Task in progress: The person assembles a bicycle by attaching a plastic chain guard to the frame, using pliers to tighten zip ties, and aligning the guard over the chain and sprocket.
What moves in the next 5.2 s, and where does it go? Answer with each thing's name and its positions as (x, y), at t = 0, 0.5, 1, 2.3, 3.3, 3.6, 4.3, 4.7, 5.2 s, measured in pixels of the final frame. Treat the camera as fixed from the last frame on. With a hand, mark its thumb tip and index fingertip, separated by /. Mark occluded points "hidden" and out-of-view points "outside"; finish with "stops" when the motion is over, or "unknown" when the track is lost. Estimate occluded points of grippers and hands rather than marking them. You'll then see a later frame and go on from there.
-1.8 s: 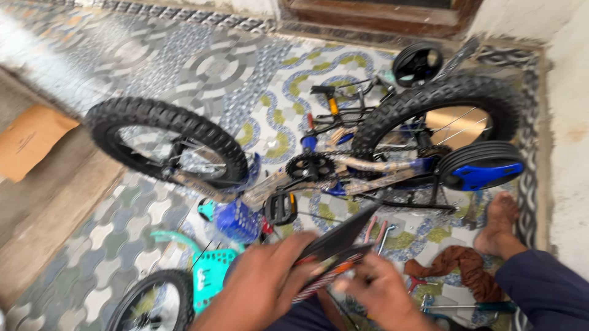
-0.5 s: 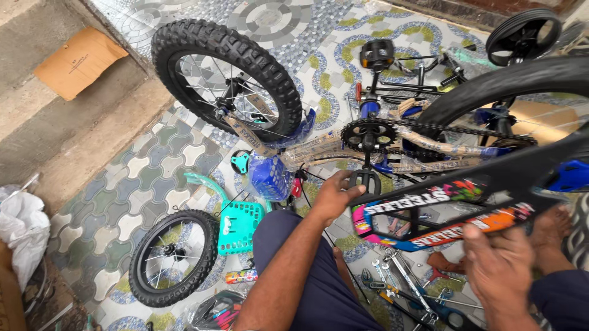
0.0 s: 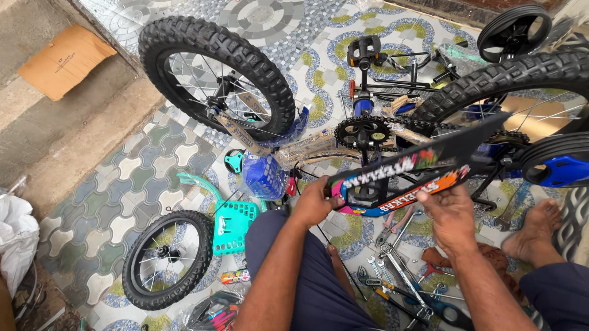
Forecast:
black chain guard with colorful decals: (414, 175) (419, 181) (416, 171) (381, 216) (385, 245) (386, 246) (389, 244) (380, 246) (391, 250)
screwdriver with dark handle: hidden hidden hidden hidden (420, 326) (404, 310) (397, 308) (386, 303) (401, 302)
left hand: (348, 200)/(341, 179) (338, 194)/(336, 173) (344, 196)/(342, 177) (365, 238)/(356, 233) (372, 280)/(373, 265) (369, 281)/(371, 265) (367, 288)/(375, 271) (361, 290)/(371, 273) (379, 293)/(387, 277)
right hand: (420, 193)/(430, 180) (423, 200)/(430, 194) (420, 186)/(426, 172) (406, 264)/(404, 262) outside outside/(409, 306) outside/(401, 308) outside/(389, 300) outside/(405, 302)

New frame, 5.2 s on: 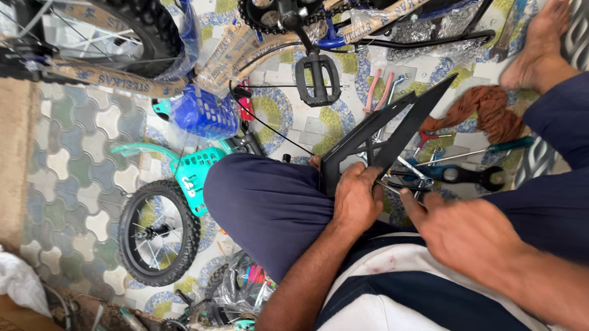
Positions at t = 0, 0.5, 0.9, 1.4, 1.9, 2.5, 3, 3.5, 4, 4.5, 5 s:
black chain guard with colorful decals: (379, 138) (412, 143) (415, 168) (374, 161) (341, 152) (373, 147) (390, 163) (385, 139) (361, 148) (354, 149) (365, 146)
screwdriver with dark handle: (403, 193) (480, 117) (463, 134) (442, 155) (423, 175) (397, 130) (414, 135) (439, 129) (421, 190) (428, 193) (417, 177)
left hand: (378, 189)/(382, 170) (382, 195)/(384, 176) (373, 224)/(385, 208) (369, 165)/(358, 151) (355, 162)/(339, 159) (380, 182)/(371, 179) (382, 190)/(375, 160) (389, 175)/(379, 151) (384, 164)/(371, 154) (384, 172)/(377, 148) (393, 174)/(386, 148)
right hand: (436, 226)/(408, 190) (526, 170)/(498, 134) (443, 150)/(446, 121) (437, 178)/(433, 169) (426, 199)/(414, 181) (384, 170)/(387, 132) (393, 173)/(402, 132) (444, 150)/(430, 132) (442, 223)/(432, 188) (444, 210)/(426, 190) (443, 196)/(422, 170)

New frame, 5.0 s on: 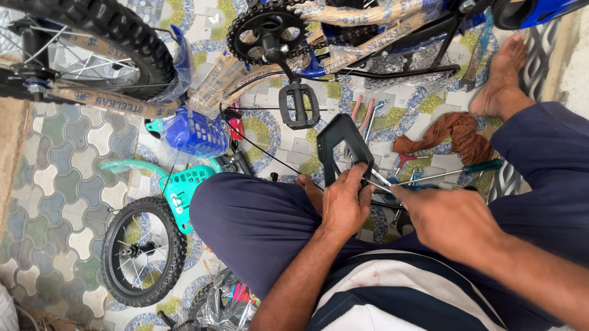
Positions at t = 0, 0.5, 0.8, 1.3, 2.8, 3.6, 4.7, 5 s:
black chain guard with colorful decals: (346, 164) (352, 168) (352, 163) (360, 139) (332, 19) (337, 20) (356, 8) (340, 14)
left hand: (370, 189)/(364, 166) (360, 185)/(345, 161) (357, 190)/(341, 164) (257, 133)/(256, 121) (248, 15)/outside (228, 30)/(223, 2) (235, 29)/(224, 9) (242, 31)/outside
right hand: (413, 210)/(396, 187) (430, 190)/(429, 188) (388, 185)/(391, 178) (378, 140)/(377, 121) (300, 14)/outside (293, 25)/outside (270, 30)/outside (323, 18)/outside

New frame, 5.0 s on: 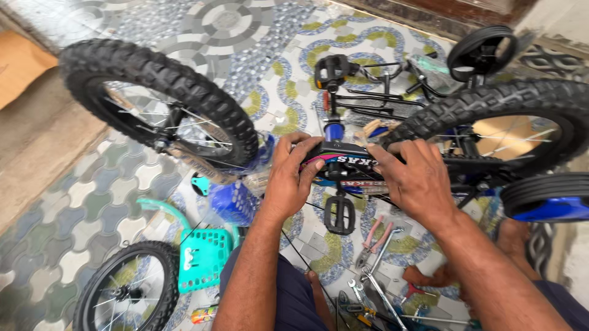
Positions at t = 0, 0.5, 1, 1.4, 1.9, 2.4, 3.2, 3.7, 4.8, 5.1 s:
black chain guard with colorful decals: (391, 170) (395, 170) (395, 170) (404, 168) (415, 174) (418, 178) (398, 168) (391, 170) stops
left hand: (321, 162)/(318, 139) (312, 172)/(309, 147) (336, 165)/(330, 145) (343, 153)/(337, 132) (341, 158)/(336, 138) (344, 159)/(339, 141) (340, 157)/(326, 135) (335, 166)/(303, 135) (317, 161)/(290, 137) (317, 159)/(291, 136)
right hand: (379, 169)/(369, 148) (390, 169)/(369, 150) (387, 166)/(379, 151) (392, 162)/(385, 144) (374, 71)/(370, 105) (339, 81)/(347, 106) (403, 283)/(403, 276) (420, 264)/(421, 261) (354, 278)/(354, 276) (365, 263)/(368, 260)

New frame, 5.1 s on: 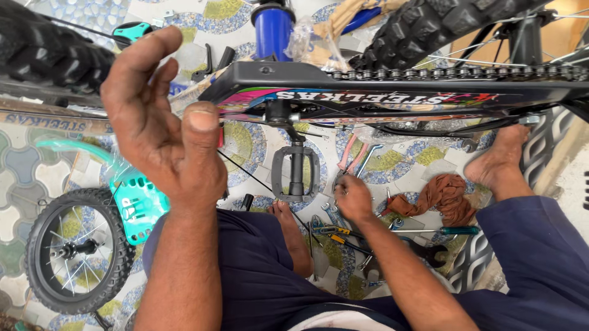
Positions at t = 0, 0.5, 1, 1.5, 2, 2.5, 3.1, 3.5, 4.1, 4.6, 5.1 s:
rust-brown cloth: (444, 196) (444, 196) (444, 196) (444, 196) (444, 196) (444, 196) (431, 187) (490, 237) stops
green-handled screwdriver: (440, 231) (440, 231) (440, 231) (440, 231) (440, 231) (440, 231) (440, 231) (421, 224) hidden hidden hidden
long silver spanner: (358, 222) (358, 222) (358, 222) (358, 222) (343, 236) (333, 241) stops
left hand: (210, 116)/(155, 60) (206, 106)/(159, 57) (204, 88)/(161, 45) (221, 140)/(171, 137) (215, 176)/(160, 161) (197, 174)/(154, 158) (175, 184)/(140, 167) (162, 185)/(132, 164) (196, 186)/(172, 147) (348, 232)/(353, 216) (331, 214)/(339, 195)
right hand: (339, 187)/(341, 183) (406, 182)/(411, 180) (410, 189)/(415, 186) (388, 204)/(391, 196) (359, 243)/(353, 230) (367, 214)/(370, 210) (439, 168)/(441, 168) (431, 204)/(437, 206) (405, 172)/(405, 172) (353, 221)/(355, 208) (356, 232)/(350, 209)

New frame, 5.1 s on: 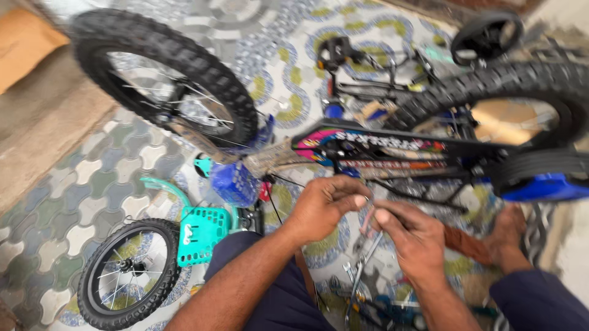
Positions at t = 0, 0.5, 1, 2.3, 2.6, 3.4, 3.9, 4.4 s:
rust-brown cloth: (465, 244) (465, 244) (465, 244) (423, 263) (413, 294) stops
small metal screw: (370, 202) (371, 210) (360, 186) (333, 167) (337, 180) (339, 190) (327, 173) hidden
left hand: (363, 200)/(368, 192) (366, 212)/(370, 203) (353, 185)/(354, 187) (330, 169)/(332, 159) (333, 182)/(334, 173) (338, 191)/(334, 184) (325, 172)/(325, 166) (311, 109)/(314, 107)
right hand: (378, 214)/(374, 203) (375, 218)/(376, 210) (415, 220)/(415, 213) (380, 266)/(385, 266) (427, 216)/(416, 219) (422, 216)/(417, 226) (434, 257)/(436, 255) (377, 195)/(373, 183)

